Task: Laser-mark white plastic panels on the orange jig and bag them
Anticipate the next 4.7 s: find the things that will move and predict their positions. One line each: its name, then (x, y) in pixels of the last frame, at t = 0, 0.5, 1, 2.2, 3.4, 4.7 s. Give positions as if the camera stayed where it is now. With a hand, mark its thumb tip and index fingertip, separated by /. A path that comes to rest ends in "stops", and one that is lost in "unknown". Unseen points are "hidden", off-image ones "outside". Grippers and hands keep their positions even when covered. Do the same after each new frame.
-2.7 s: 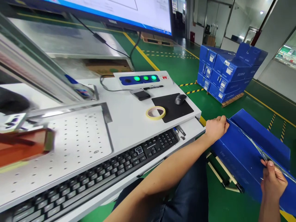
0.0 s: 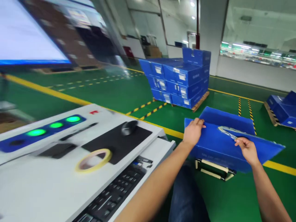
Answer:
blue corrugated plastic box: (224, 141) (218, 138) (224, 140) stops
wide strip of clear packing tape: (231, 134) hidden hidden outside outside outside
left hand: (203, 124)/(204, 121) (210, 121)/(207, 119) (218, 163)/(220, 155) outside outside outside

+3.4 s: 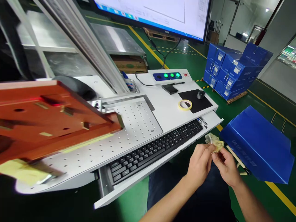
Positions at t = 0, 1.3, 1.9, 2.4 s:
wide strip of clear packing tape: (215, 142) (225, 144) (229, 147) (228, 152)
left hand: (212, 153)/(217, 147) (221, 160)/(227, 154) (220, 162)/(227, 159) (223, 166)/(224, 146)
right hand: (213, 154)/(209, 145) (224, 150)/(219, 148) (227, 148)/(226, 146) (228, 154)/(225, 150)

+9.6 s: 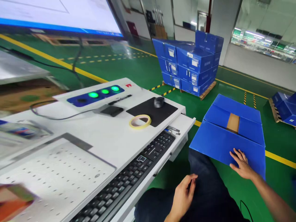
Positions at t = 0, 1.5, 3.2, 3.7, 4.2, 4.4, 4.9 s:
blue corrugated plastic box: (231, 133) (231, 125) stops
thin strand of clear tape: hidden hidden (251, 117) hidden hidden hidden (265, 126)
left hand: (195, 179)/(198, 178) (221, 134)/(223, 123) stops
right hand: (232, 164)/(230, 153) (241, 119)/(242, 118) (254, 117)/(254, 117) unknown

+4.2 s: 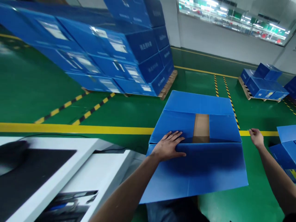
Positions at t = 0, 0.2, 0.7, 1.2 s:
right hand: (250, 130)/(251, 130) (228, 116)/(232, 116) (247, 119)/(248, 119) unknown

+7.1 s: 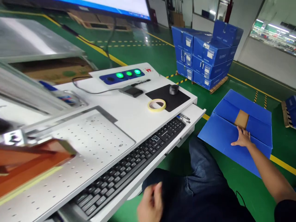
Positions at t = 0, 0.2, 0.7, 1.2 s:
blue corrugated plastic box: (240, 128) (240, 127) (240, 123) (240, 121)
left hand: (161, 185)/(161, 191) (198, 153)/(196, 157) (222, 127)/(220, 132) (226, 127)/(231, 119)
right hand: (232, 144)/(239, 127) (234, 142)/(238, 127) (234, 136)/(239, 128) (234, 134)/(237, 128)

